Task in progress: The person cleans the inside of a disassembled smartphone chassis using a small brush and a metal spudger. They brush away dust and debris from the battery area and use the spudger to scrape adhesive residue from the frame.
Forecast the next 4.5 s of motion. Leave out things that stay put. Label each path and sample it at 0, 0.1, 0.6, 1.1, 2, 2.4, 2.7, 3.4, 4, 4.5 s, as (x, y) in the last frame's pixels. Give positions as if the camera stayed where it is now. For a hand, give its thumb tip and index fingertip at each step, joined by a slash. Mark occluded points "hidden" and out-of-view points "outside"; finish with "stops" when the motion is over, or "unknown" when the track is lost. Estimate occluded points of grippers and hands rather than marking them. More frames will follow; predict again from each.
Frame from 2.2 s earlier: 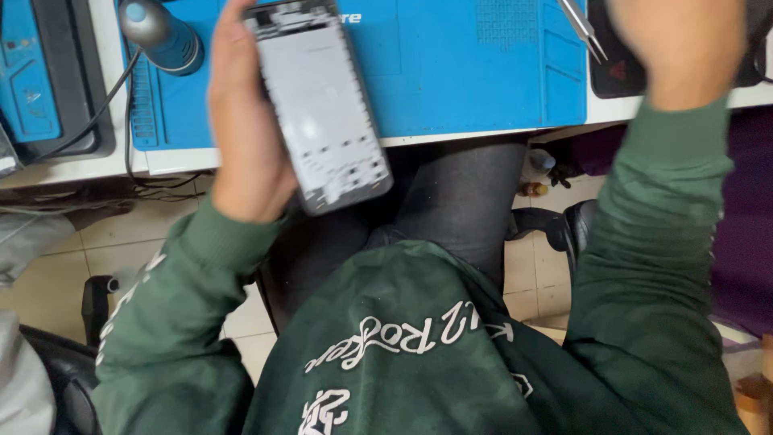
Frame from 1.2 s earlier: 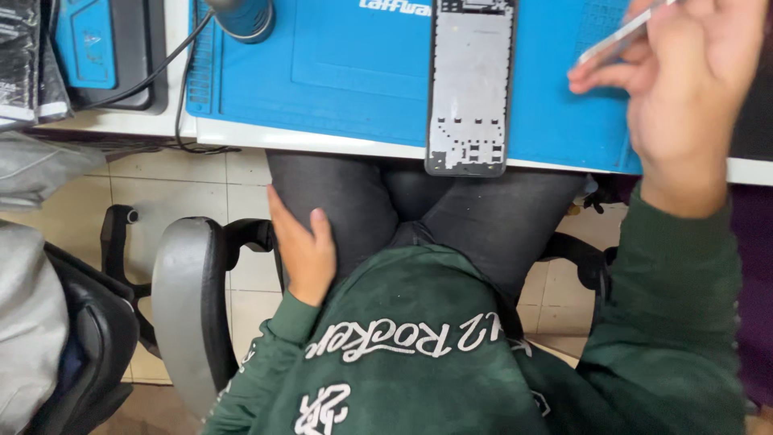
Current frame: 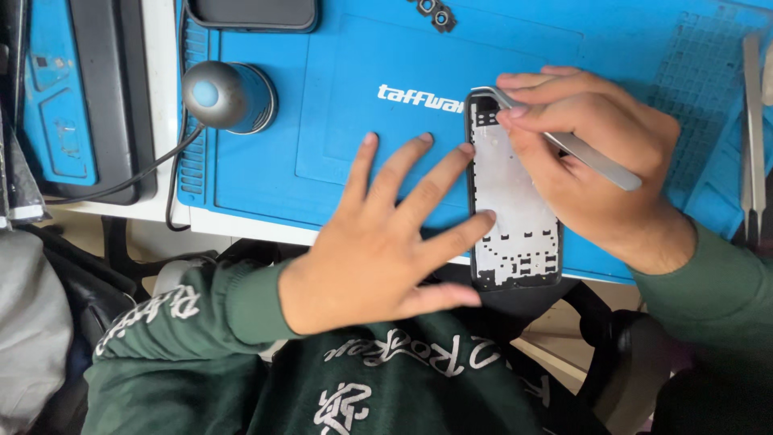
smartphone chassis with silver plate: (513, 190) (514, 190) (514, 190) (509, 190) (492, 195) (482, 196) (493, 185) (489, 173) (495, 182) (476, 201)
curved metal tweezers: (565, 140) (566, 141) (565, 139) (568, 142) (544, 223) (540, 210) (535, 306) (534, 284) (531, 295) (552, 233)
left hand: (479, 292)/(489, 214) (490, 304)/(490, 214) (478, 303)/(487, 215) (470, 295)/(456, 191) (460, 302)/(464, 185) (433, 272)/(460, 181) (426, 273)/(452, 171) (428, 279)/(449, 163) (434, 285)/(457, 172) (475, 281)/(458, 221)
right hand: (506, 112)/(525, 112) (505, 115)/(525, 114) (500, 106)/(516, 113) (506, 129)/(518, 138) (490, 215)/(507, 222) (477, 205)/(494, 217) (476, 282)/(495, 284) (464, 259)/(480, 263) (464, 274)/(479, 277) (508, 251)/(532, 232)

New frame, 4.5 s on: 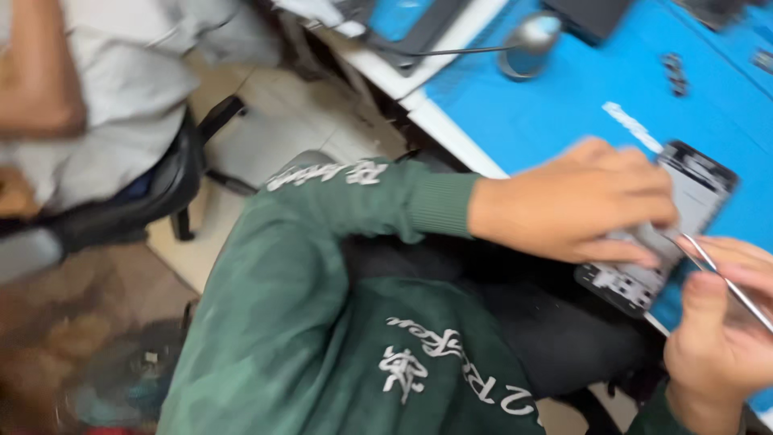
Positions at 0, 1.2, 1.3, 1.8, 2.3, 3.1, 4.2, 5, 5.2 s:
smartphone chassis with silver plate: (672, 226) (700, 192) (702, 184) (715, 220) (713, 222) (716, 216) (706, 221) (712, 211) (719, 192)
curved metal tweezers: (729, 284) (725, 265) (724, 261) (714, 291) (709, 297) (731, 298) (702, 316) (707, 310) (772, 261)
left hand: (639, 276)/(667, 223) (573, 231)/(670, 191) (574, 225)/(670, 183) (594, 250)/(693, 211) (584, 258)/(696, 215) (588, 253)/(705, 211) (589, 255)/(695, 208) (591, 258)/(704, 217) (610, 271)/(669, 238)
right hand: (674, 276)/(702, 277) (676, 236)/(708, 237) (681, 232)/(707, 232) (683, 246)/(693, 254) (676, 254)/(687, 263) (681, 246)/(684, 256) (677, 304)/(669, 289) (685, 292)/(688, 296) (769, 276)/(751, 268)

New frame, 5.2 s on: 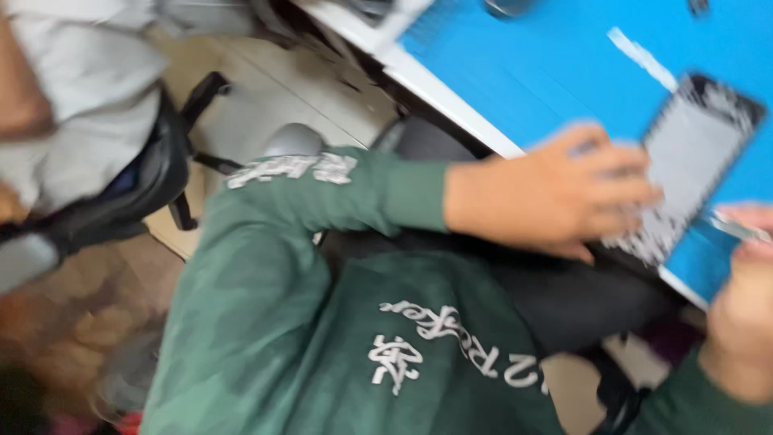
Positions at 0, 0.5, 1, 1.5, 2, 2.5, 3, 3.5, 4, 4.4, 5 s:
smartphone chassis with silver plate: (682, 169) (666, 182) (645, 189) (666, 173) (669, 168) (684, 203) (712, 214) (697, 222) (690, 222) (691, 221) (677, 227)
curved metal tweezers: (746, 231) (744, 202) (713, 172) (686, 147) (724, 152) outside outside (758, 195) (750, 200) (753, 201) (742, 204)
left hand: (578, 262)/(634, 224) (604, 262)/(612, 251) (587, 247)/(601, 232) (413, 194)/(383, 162) (409, 185)/(412, 166) (441, 194)/(440, 156) (583, 226)/(629, 232) (588, 223)/(622, 230) (609, 234)/(616, 169) (606, 232)/(606, 175) (610, 239)/(651, 230)
right hand: (744, 247)/(726, 239) (762, 243)/(729, 241) unknown

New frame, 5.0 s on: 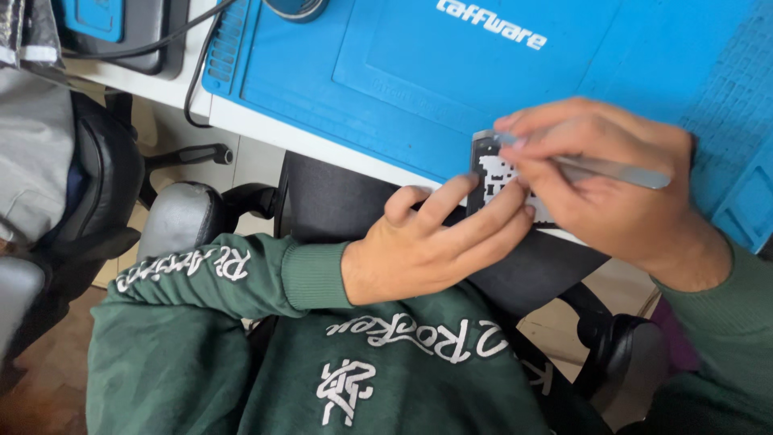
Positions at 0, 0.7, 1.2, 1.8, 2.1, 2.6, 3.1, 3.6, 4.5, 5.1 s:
smartphone chassis with silver plate: (537, 193) (564, 162) (514, 179) (516, 187) (515, 187) (511, 186) (510, 180) (506, 173) stops
curved metal tweezers: (575, 162) (654, 125) (677, 99) (652, 206) (652, 208) (672, 222) (610, 179) (611, 164) (524, 128) (525, 107)
left hand: (483, 227)/(514, 206) (502, 210)/(515, 201) (447, 206)/(465, 203) (496, 232)/(515, 192) (496, 228)/(512, 192) (495, 228)/(508, 194) (481, 210)/(498, 190) (479, 203)/(486, 177) stops
right hand: (506, 151)/(524, 144) (584, 115)/(599, 121) (619, 150)/(630, 112) (649, 206)/(638, 190) (651, 215)/(638, 196) (644, 220)/(637, 197) (601, 182)/(580, 156) (597, 169)/(558, 141) (485, 125)/(453, 115) (508, 113)/(475, 103)

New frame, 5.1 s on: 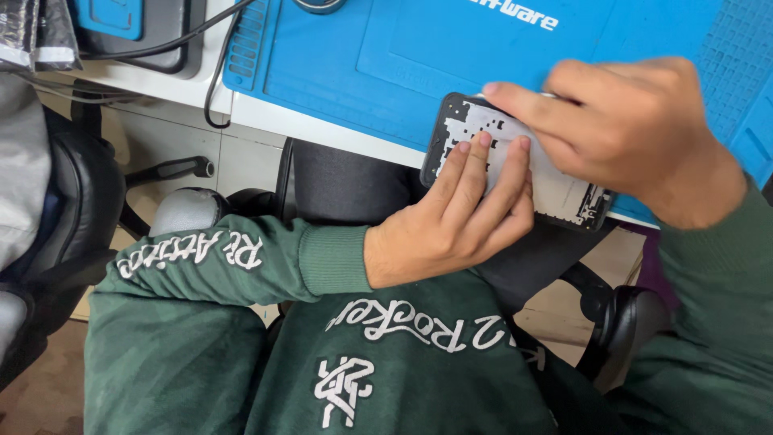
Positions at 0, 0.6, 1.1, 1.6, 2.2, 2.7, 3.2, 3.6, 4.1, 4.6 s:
curved metal tweezers: (550, 97) (625, 132) (680, 160) (533, 82) (532, 78) (689, 154) (630, 129) (536, 82) (554, 87) (663, 146)
left hand: (501, 196)/(502, 172) (510, 197)/(520, 173) (510, 200)/(519, 176) (506, 197)/(515, 168) (505, 192)/(513, 171) (507, 192)/(515, 170) (510, 190)/(517, 167) (512, 192)/(518, 167) (514, 192)/(520, 167) (515, 189)/(529, 169)
right hand: (530, 103)/(497, 93) (615, 136)/(576, 118) (651, 153)/(607, 136) (517, 99)/(465, 95) (520, 93)/(468, 80) (675, 147)/(621, 133) (617, 136)/(569, 113) (549, 103)/(493, 84) (567, 104)/(509, 87) (665, 153)/(618, 135)

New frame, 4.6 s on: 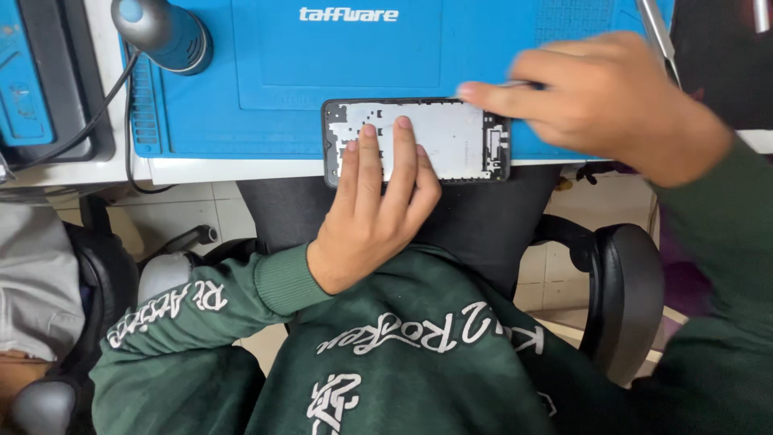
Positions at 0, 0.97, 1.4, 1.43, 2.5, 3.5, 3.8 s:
curved metal tweezers: (519, 85) (562, 120) hidden hidden hidden (635, 108) (626, 106)
left hand: (409, 167)/(410, 146) (409, 168)/(410, 146) (411, 179)/(408, 142) (411, 180)/(408, 142) (404, 188)/(404, 150) (420, 163)/(421, 143) (419, 157)/(418, 151)
right hand: (529, 90)/(474, 90) (565, 131)/(514, 103) (399, 94)/(339, 83) (396, 94)/(337, 82) unknown

